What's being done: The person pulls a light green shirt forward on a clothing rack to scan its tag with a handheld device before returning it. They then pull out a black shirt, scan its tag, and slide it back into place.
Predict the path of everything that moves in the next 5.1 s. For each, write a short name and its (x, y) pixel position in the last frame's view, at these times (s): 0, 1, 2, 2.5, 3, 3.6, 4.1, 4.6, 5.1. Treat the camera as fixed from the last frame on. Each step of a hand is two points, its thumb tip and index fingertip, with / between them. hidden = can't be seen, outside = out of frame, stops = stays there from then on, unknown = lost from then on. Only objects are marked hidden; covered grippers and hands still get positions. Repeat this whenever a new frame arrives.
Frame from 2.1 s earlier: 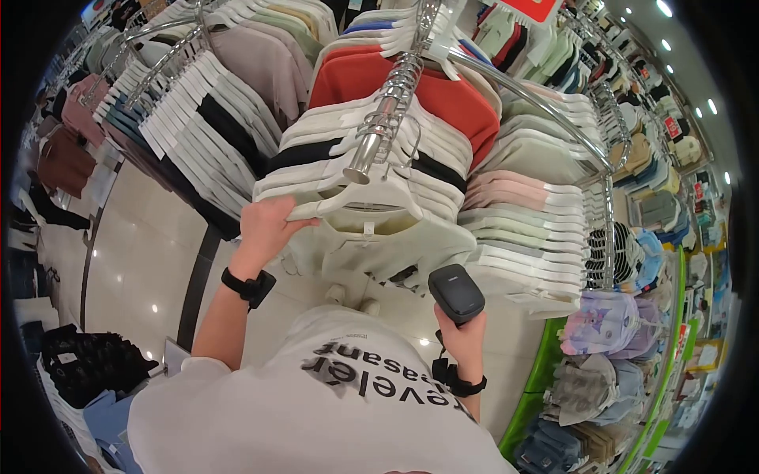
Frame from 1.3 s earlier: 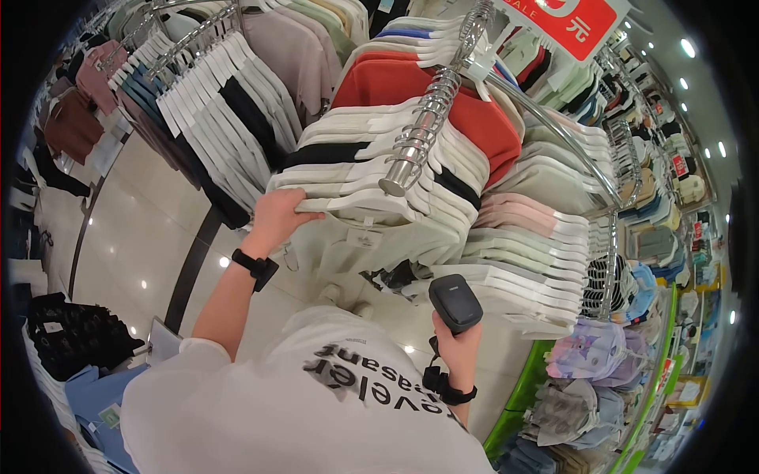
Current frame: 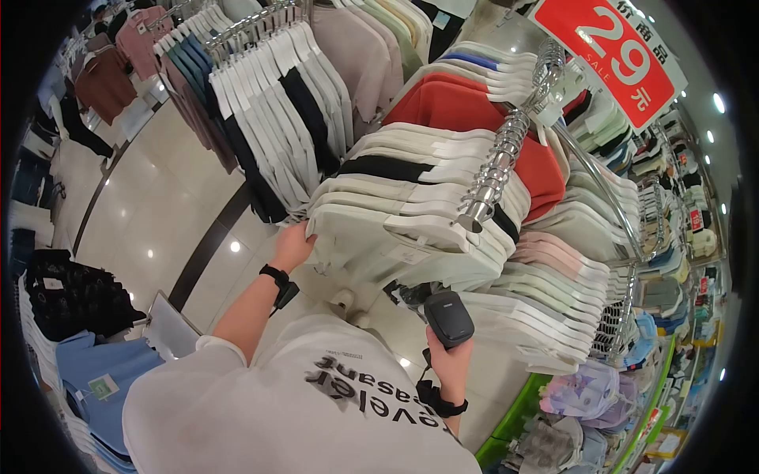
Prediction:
black handheld barcode scanner: (448, 320) (410, 340) (278, 244) (320, 171) (338, 148) (364, 142) (347, 130) (275, 122) (274, 124)
left hand: (315, 237)/(310, 228) (249, 291)/(249, 290) (170, 164)/(170, 163) (223, 75)/(210, 65) (242, 71)/(236, 56) stops
right hand: (430, 327)/(434, 324) (395, 350)/(401, 342) (263, 258)/(268, 252) (298, 184)/(309, 174) (319, 159)/(324, 154) (346, 146)/(350, 147) (330, 133)/(333, 135) (269, 138)/(284, 118) (269, 138)/(281, 122)

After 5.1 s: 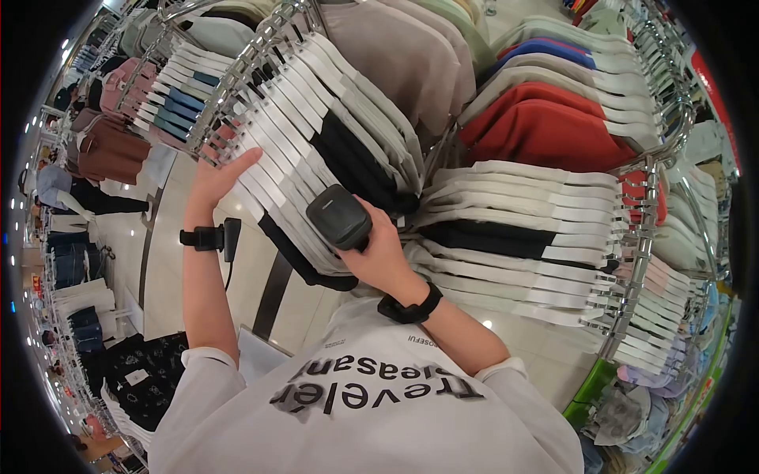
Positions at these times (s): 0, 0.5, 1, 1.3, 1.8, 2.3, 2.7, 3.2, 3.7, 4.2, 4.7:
black handheld barcode scanner: (339, 218) (401, 187) (456, 195) (489, 206) (498, 221) (494, 223) (491, 225) (499, 225) (497, 221) (457, 211) (342, 198)
left hand: (258, 153)/(240, 127) (259, 149)/(240, 123) (257, 139)/(231, 132) (261, 142)/(226, 145) (259, 134)/(231, 135) (259, 128)/(229, 133) (259, 141)/(234, 135) (257, 144)/(235, 129) (258, 143)/(234, 130) (259, 145)/(239, 133) (242, 158)/(234, 147)
right hand: (342, 242)/(348, 211) (380, 208)/(388, 198) (427, 204)/(437, 189) (463, 208)/(466, 195) (474, 226)/(471, 217) unknown

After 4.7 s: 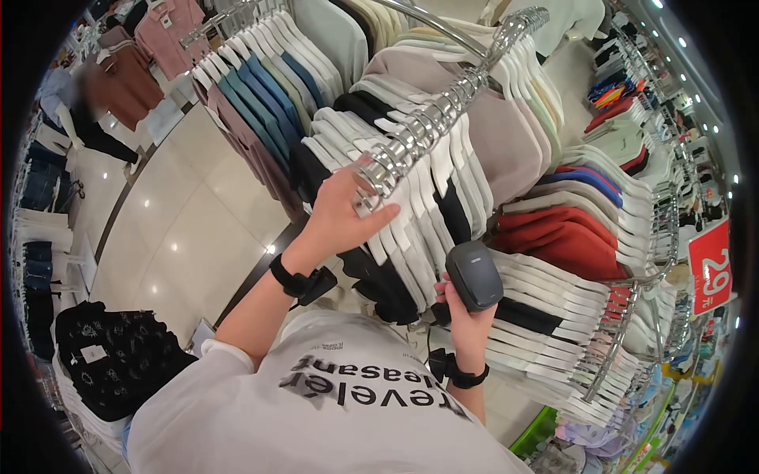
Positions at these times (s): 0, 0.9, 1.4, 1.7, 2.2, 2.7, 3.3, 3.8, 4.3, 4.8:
black handheld barcode scanner: (473, 276) (490, 315) (501, 347) (503, 361) (500, 361) (478, 338) (427, 299) (395, 318) (420, 316) (457, 297)
left hand: (392, 205)/(377, 185) (398, 201)/(398, 187) (392, 199)/(393, 160) (397, 201)/(396, 161) (394, 200)/(396, 155) (391, 203)/(397, 156) (382, 199)/(390, 156) (373, 197)/(384, 157) (380, 206)/(390, 161) (384, 205)/(393, 159)
right hand: (447, 284)/(455, 270) (466, 308)/(473, 301) (480, 339)/(484, 335) (484, 353)/(486, 350) (480, 354)/(482, 350) (458, 338)/(461, 335) (407, 309)/(415, 296) (380, 336)/(393, 313) (401, 330)/(431, 305) (435, 301)/(441, 294)

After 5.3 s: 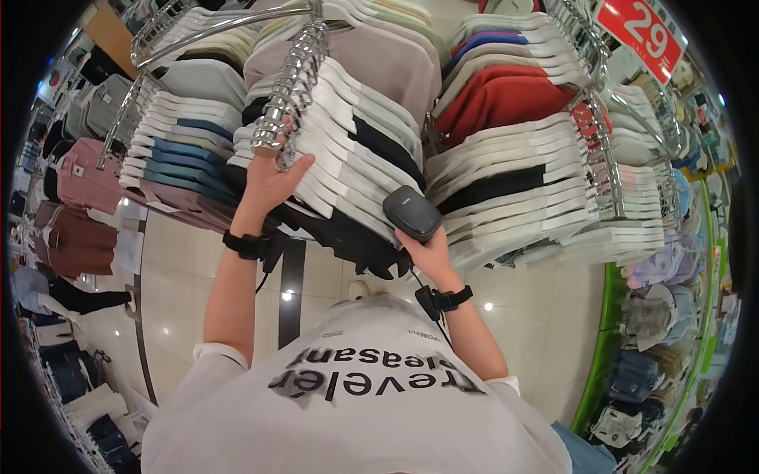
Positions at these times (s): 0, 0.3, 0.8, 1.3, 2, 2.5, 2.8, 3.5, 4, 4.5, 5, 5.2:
black handheld barcode scanner: (412, 214) (425, 216) (398, 240) (382, 265) (412, 269) (379, 224) (349, 206) (359, 205) (392, 217) (399, 221) (429, 236) (427, 246)
black T-shirt on a white hanger: (326, 232) (326, 232) (326, 232) (326, 232) (326, 232) (326, 232) (326, 232) (294, 232) (303, 235) (301, 238) (310, 237) (313, 237)
left hand: (309, 160)/(290, 123) (310, 154)/(289, 129) (309, 154)/(290, 137) (311, 157)/(289, 135) (309, 155)/(291, 137) (307, 155)/(296, 138) (305, 154)/(292, 137) (257, 201)/(238, 177) (242, 222)/(225, 213) (240, 223)/(222, 220) (243, 233)/(239, 223) (261, 246)/(256, 234)
right hand: (396, 231)/(401, 216) (407, 231)/(412, 219) (384, 261)/(394, 227) (378, 281)/(381, 264) (410, 286)/(412, 270) (365, 247)/(370, 217) (332, 225)/(343, 204) (346, 218)/(356, 203) (374, 230)/(387, 213) (382, 234)/(390, 222) (413, 245)/(423, 231) (407, 254)/(412, 238)

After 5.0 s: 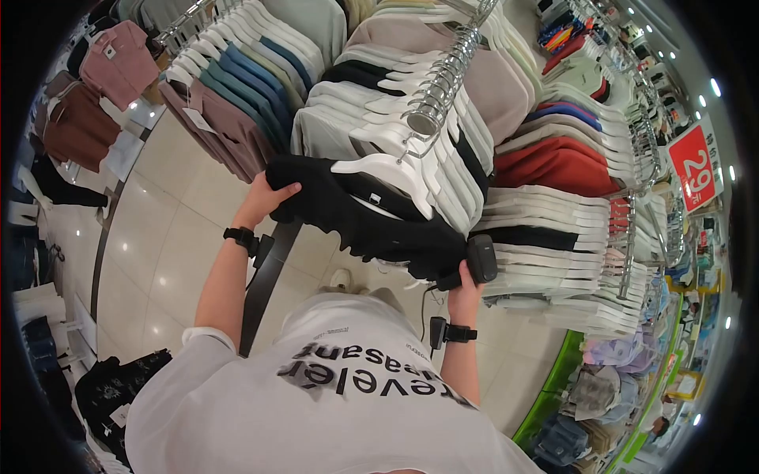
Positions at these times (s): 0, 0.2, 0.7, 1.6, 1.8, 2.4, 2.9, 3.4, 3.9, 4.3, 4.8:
black handheld barcode scanner: (479, 260) (472, 267) (453, 269) (440, 269) (437, 267) (447, 277) (456, 279) stops
left hand: (299, 186)/(295, 173) (307, 206)/(302, 192) (307, 216)/(303, 199) (320, 222)/(319, 204) (322, 231)/(321, 210) (311, 230)/(308, 214) (301, 223)/(301, 219) (302, 224)/(302, 221) (298, 227)/(299, 225) (290, 215)/(294, 219) (294, 235)/(294, 226)
right hand: (464, 262)/(473, 253) (453, 268)/(459, 254) (430, 270)/(446, 255) (418, 267)/(429, 251) (416, 265)/(424, 250) (428, 271)/(441, 257) (441, 269)/(449, 258) (440, 270)/(448, 259) (439, 272)/(447, 262) (446, 273)/(452, 263) (431, 283)/(444, 268)

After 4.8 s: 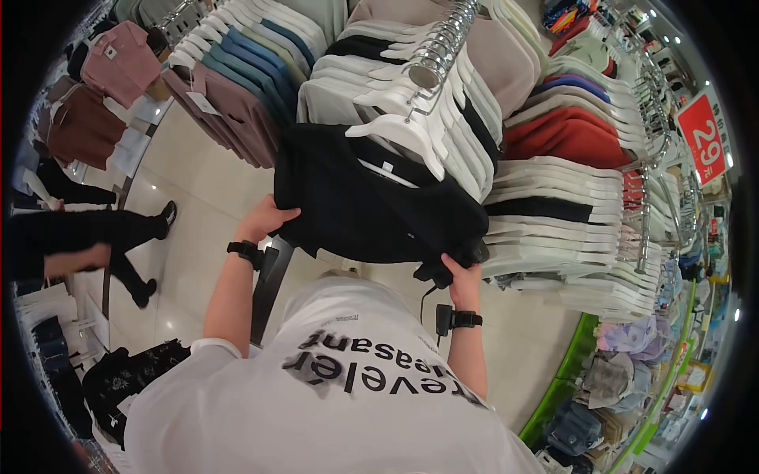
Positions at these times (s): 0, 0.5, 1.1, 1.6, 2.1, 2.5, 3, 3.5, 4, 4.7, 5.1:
black handheld barcode scanner: (467, 257) (496, 244) (478, 219) (484, 219) (535, 230) (452, 212) (418, 190) (485, 195) (562, 190) (460, 218) (391, 263)
black T-shirt on a white hanger: (377, 206) (369, 194) (381, 187) (387, 194) (395, 195) (386, 205) (369, 212) (377, 209) (372, 221) (393, 194) (418, 195)
left hand: (300, 210)/(300, 200) (283, 191)/(281, 186) (335, 115)/(330, 91) (341, 139)/(319, 122) (344, 148)/(299, 137) (355, 161)/(304, 154) (359, 171)/(303, 164) (357, 159)/(299, 156) (356, 169)/(300, 161) (342, 129)/(282, 137) (372, 131)/(305, 136)
right hand: (443, 256)/(456, 240) (470, 249)/(479, 244) (457, 222)/(470, 216) (462, 223)/(474, 216) (507, 229)/(523, 221) (436, 235)/(438, 209) (410, 230)/(409, 211) (445, 239)/(443, 191) (531, 249)/(510, 172) (440, 245)/(446, 221) (402, 272)/(397, 230)

